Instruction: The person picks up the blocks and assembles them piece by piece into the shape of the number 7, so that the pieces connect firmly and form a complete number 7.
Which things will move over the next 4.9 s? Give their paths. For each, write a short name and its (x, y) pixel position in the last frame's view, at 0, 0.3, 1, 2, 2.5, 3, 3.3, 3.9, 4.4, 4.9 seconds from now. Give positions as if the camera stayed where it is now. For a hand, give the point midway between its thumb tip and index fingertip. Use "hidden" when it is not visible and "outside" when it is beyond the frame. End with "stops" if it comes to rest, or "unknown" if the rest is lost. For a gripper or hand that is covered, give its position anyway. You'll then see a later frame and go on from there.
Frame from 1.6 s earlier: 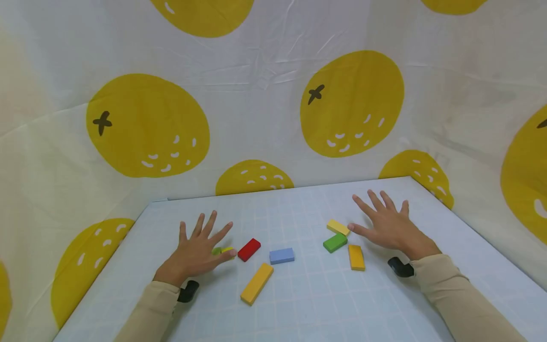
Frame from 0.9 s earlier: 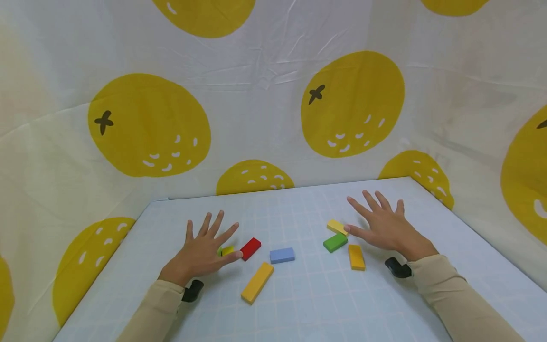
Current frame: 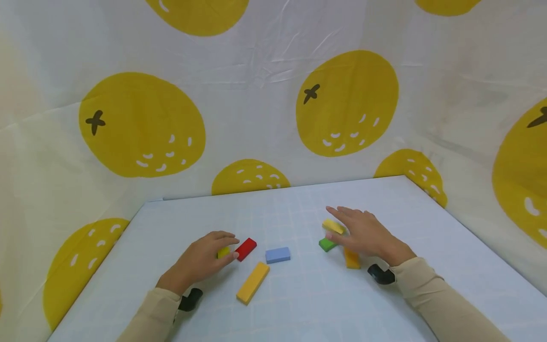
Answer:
left hand: (236, 252) (239, 255) (244, 261) (252, 275) (253, 280) (254, 281) (256, 281) stops
right hand: (328, 223) (323, 230) (311, 239) (293, 244) (281, 246) (278, 254) stops

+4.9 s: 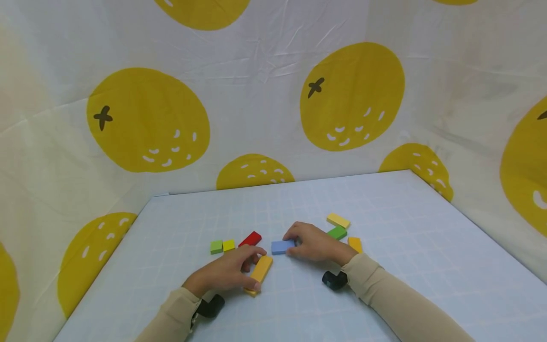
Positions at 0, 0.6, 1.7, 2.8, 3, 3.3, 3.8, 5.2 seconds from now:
long yellow-orange block: (259, 275) (258, 274) (265, 267) (281, 270) (283, 271) (283, 272) stops
light blue block: (284, 247) (284, 244) (288, 229) (296, 218) stops
left hand: (264, 273) (262, 272) (267, 259) (281, 262) (283, 262) (284, 263) stops
right hand: (284, 249) (285, 246) (290, 233) (296, 220) stops

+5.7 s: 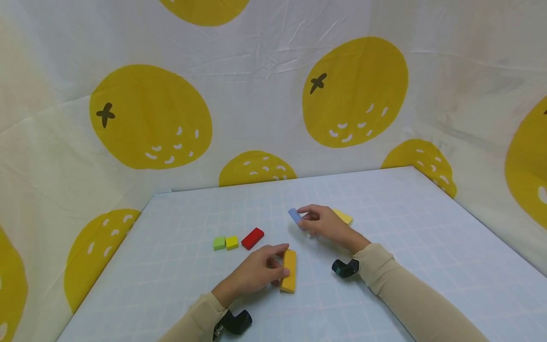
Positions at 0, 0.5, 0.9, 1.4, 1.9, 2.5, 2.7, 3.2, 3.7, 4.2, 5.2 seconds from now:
light blue block: (297, 219) (296, 219) (296, 219) (297, 219) (296, 222) (294, 229) stops
left hand: (290, 262) (290, 262) (289, 264) (290, 270) (289, 273) (288, 271) (287, 270) (286, 272) stops
right hand: (296, 219) (296, 219) (295, 219) (295, 217) (293, 221) (291, 227) stops

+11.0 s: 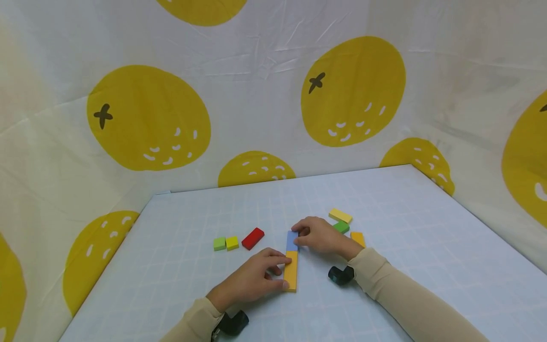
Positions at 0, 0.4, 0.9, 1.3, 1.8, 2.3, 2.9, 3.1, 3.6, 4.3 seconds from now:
left hand: (291, 277) (290, 275) (287, 274) (285, 271) (282, 266) (289, 258) (292, 260) stops
right hand: (292, 238) (303, 224) (345, 218) (355, 230) (356, 235) (356, 238) (356, 240) (356, 240) (354, 242) (351, 237)

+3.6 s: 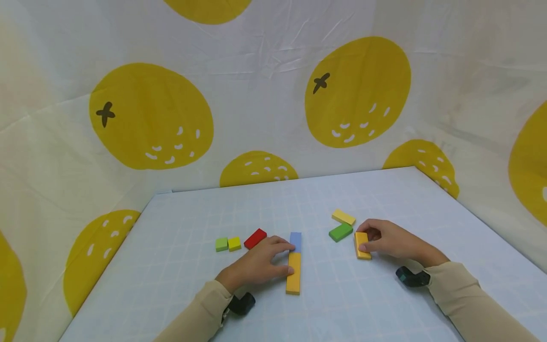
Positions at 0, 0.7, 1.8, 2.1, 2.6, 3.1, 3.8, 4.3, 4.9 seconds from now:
short yellow-orange block: (362, 245) (359, 243) (321, 220) (317, 217) (311, 217) (311, 216) (307, 216) (302, 217) (301, 217)
right hand: (359, 244) (355, 239) (315, 215) (312, 213) (307, 212) (307, 211) (303, 210) (300, 211) (300, 213)

